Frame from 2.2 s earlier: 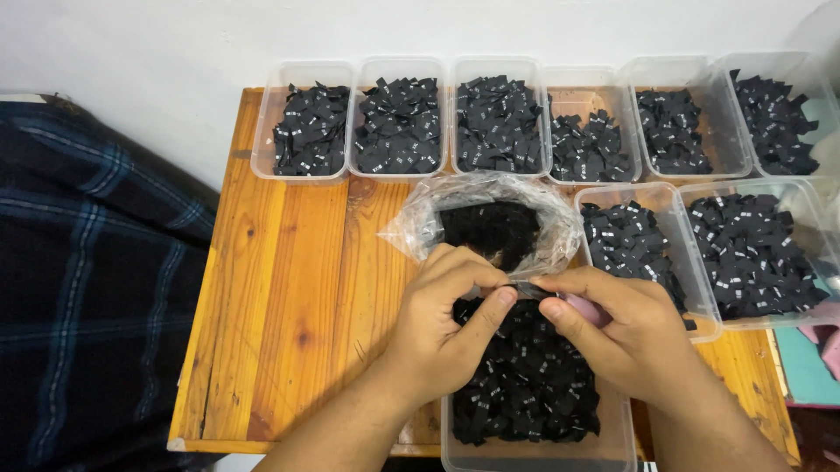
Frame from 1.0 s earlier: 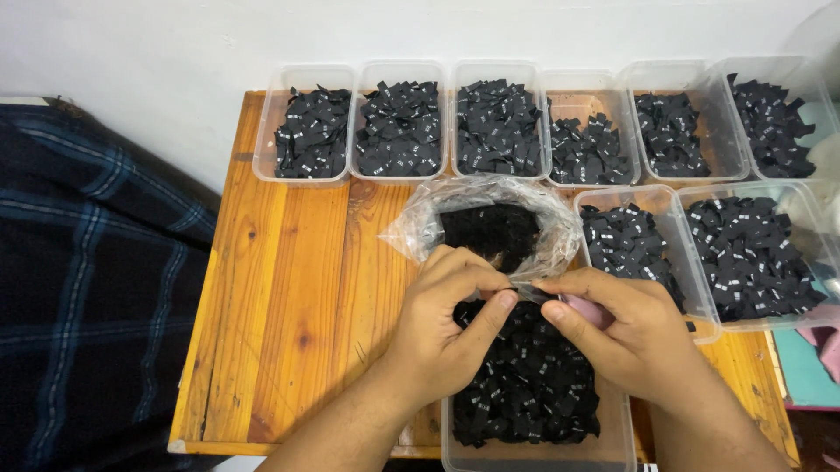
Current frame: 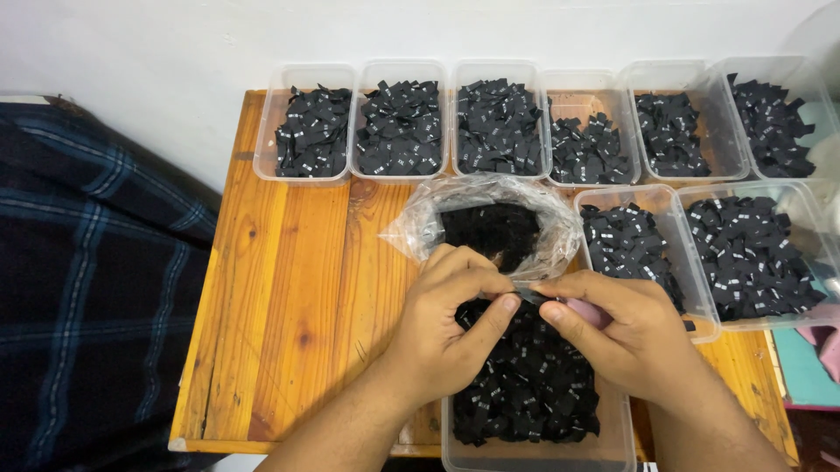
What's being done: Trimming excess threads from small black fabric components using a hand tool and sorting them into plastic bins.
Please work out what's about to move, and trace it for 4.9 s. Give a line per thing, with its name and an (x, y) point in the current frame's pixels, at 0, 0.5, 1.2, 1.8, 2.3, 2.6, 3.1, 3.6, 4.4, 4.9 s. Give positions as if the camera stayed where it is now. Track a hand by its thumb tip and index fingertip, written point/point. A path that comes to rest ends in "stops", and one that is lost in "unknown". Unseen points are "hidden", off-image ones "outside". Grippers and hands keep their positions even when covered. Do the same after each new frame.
pink-handled thread snips: (575, 308) (576, 309) (601, 286) (627, 281) (624, 274) (620, 276) (620, 286) (612, 283) (620, 278) (613, 288)
small black fabric label: (516, 292) (516, 293) (506, 283) (504, 297) (492, 255) (504, 229) (526, 182) (508, 191) hidden hidden
left hand: (513, 296)/(516, 301) (515, 297)/(517, 303) (506, 288)/(509, 285) (519, 322)/(507, 315) (488, 268)/(469, 234) (483, 175)/(483, 148) (520, 196)/(522, 185) (504, 205)/(505, 193) (504, 351)/(530, 341) (505, 375)/(516, 381)
right hand: (548, 312)/(537, 290) (547, 313)/(539, 289) (571, 292)/(578, 254) (600, 276)/(602, 245) (593, 272)/(607, 242) (590, 273)/(600, 243) (588, 280)/(596, 250) (579, 281)/(589, 251) (581, 270)/(592, 243) (573, 281)/(584, 256)

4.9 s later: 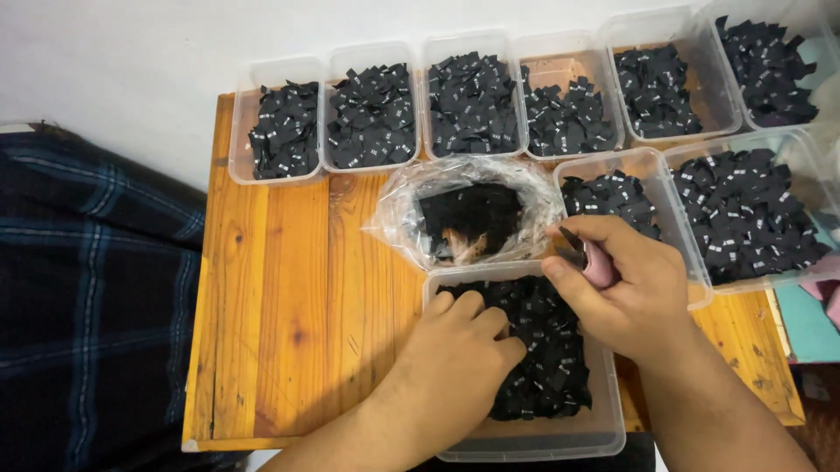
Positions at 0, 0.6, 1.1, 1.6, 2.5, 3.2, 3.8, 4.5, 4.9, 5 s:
pink-handled thread snips: (591, 261) (595, 256) (590, 256) (589, 264) (575, 308) (591, 283) (577, 294) (576, 298) (581, 293) (582, 289)
small black fabric label: hidden hidden (494, 314) (488, 310) (519, 312) (533, 286) (518, 289) (527, 294) (521, 286) (515, 284)
left hand: (490, 357)/(503, 361) (518, 354)/(520, 346) (509, 328)/(505, 306) (503, 323)/(507, 295) (538, 319)/(529, 250) (532, 301)/(530, 268) (507, 288)/(509, 281) (518, 297)/(531, 281) (510, 292)/(514, 285) (507, 292)/(515, 269)
right hand: (550, 257)/(560, 230) (558, 251)/(568, 225) (551, 253)/(562, 227) (549, 267)/(555, 235) (526, 311)/(527, 312) (546, 277)/(542, 279) (526, 303)/(531, 285) (526, 299)/(537, 292) (531, 294)/(538, 286) (535, 290)/(538, 281)

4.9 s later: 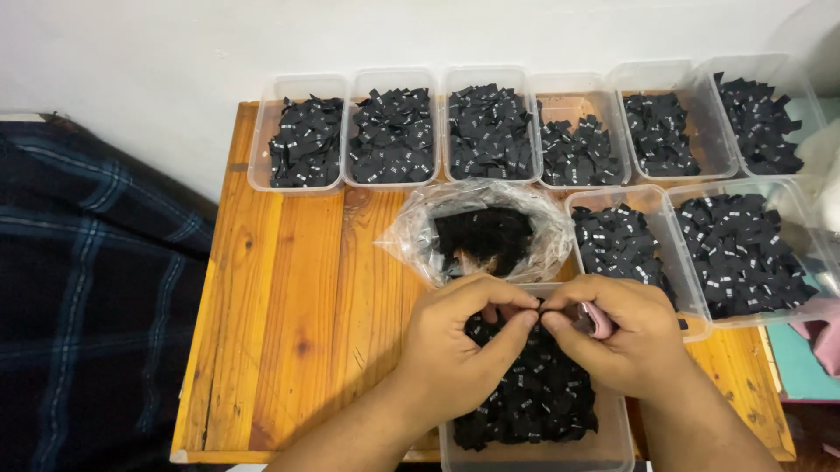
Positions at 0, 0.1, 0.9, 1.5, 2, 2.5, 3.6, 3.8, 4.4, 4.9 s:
pink-handled thread snips: (595, 319) (595, 315) (597, 319) (595, 314) (593, 316) (594, 316) (594, 317) (593, 317) (571, 297) (567, 301)
small black fabric label: (539, 308) (533, 306) (540, 309) (540, 309) (539, 308) (542, 310) (540, 311) (539, 310) (497, 281) (509, 287)
left hand: (533, 313)/(537, 306) (530, 312)/(540, 290) (536, 314)/(540, 301) (532, 313)/(537, 311) (532, 313)/(534, 312) (536, 319)/(535, 316) (534, 319)/(534, 319) (532, 318)/(533, 314) (499, 291)/(500, 279) (507, 294)/(509, 285)
right hand: (546, 317)/(552, 310) (549, 313)/(552, 304) (548, 313)/(553, 307) (549, 312)/(552, 306) (548, 315)/(550, 309) (549, 315)/(555, 311) (548, 316)/(551, 310) (548, 316)/(550, 310) (556, 307)/(535, 277) (559, 311)/(540, 276)

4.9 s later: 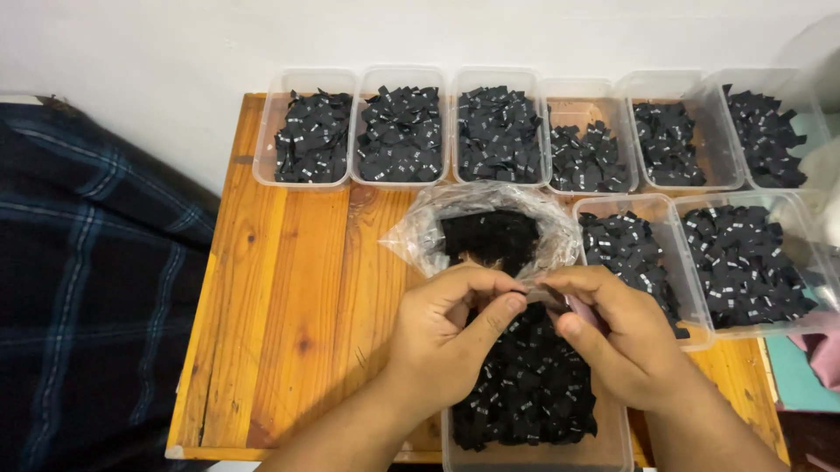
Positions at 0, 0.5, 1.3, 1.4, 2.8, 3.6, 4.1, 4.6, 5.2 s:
left hand: (519, 299)/(521, 290) (518, 300)/(523, 298) (524, 302)/(526, 298) (523, 302)/(526, 298) (530, 306)/(530, 297) (528, 311)/(529, 302) stops
right hand: (569, 317)/(549, 280) (555, 323)/(541, 290) (552, 322)/(540, 291) (551, 322)/(540, 290) (551, 321)/(542, 288) (550, 326)/(538, 292) stops

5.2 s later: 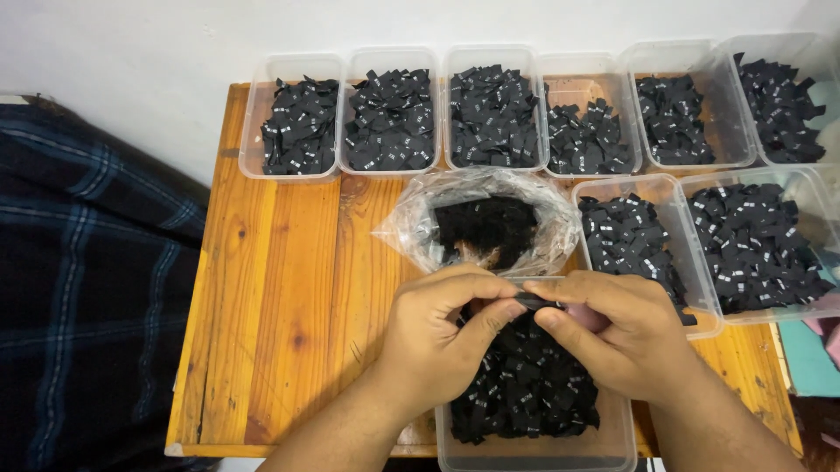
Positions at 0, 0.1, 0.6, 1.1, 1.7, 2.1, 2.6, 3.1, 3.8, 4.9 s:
pink-handled thread snips: (572, 312) (573, 312) (576, 311) (573, 312) (577, 299) (591, 290) (581, 304) (573, 311) stops
small black fabric label: (522, 298) (523, 298) (523, 298) (523, 299) (511, 282) (512, 282) (522, 290) stops
left hand: (519, 302)/(522, 297) (520, 303)/(524, 298) (520, 303)/(521, 299) (520, 304)/(522, 297) (513, 289)/(520, 274) (514, 294)/(511, 272) (519, 302)/(507, 269) (518, 304)/(511, 266) stops
right hand: (543, 315)/(532, 285) (543, 314)/(534, 288) (546, 315)/(535, 285) (543, 317)/(533, 283) (553, 306)/(545, 270) (575, 295)/(565, 256) (555, 312)/(549, 279) (544, 316)/(537, 283) stops

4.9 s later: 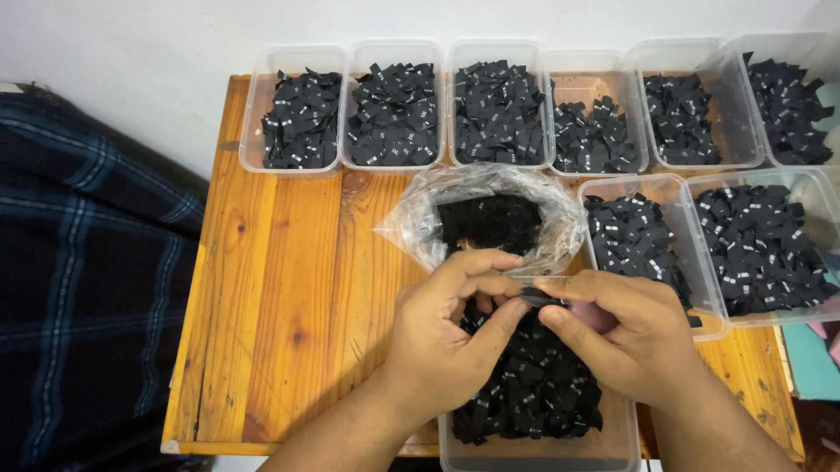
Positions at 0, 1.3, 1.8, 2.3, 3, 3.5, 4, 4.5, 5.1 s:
pink-handled thread snips: (580, 311) (580, 311) (583, 307) (586, 300) (588, 319) (603, 314) stops
small black fabric label: (526, 295) (526, 295) (521, 289) (523, 290) (536, 309) (543, 309) stops
left hand: (523, 305)/(520, 263) (522, 304)/(518, 263) (521, 297)/(519, 267) (520, 296)/(526, 288) (532, 313)/(532, 317) (533, 317)/(541, 308) (536, 316)/(541, 314) stops
right hand: (548, 316)/(542, 284) (547, 313)/(543, 286) (555, 309)/(550, 282) (560, 305)/(558, 269) (532, 323)/(541, 303) (557, 311)/(560, 302) stops

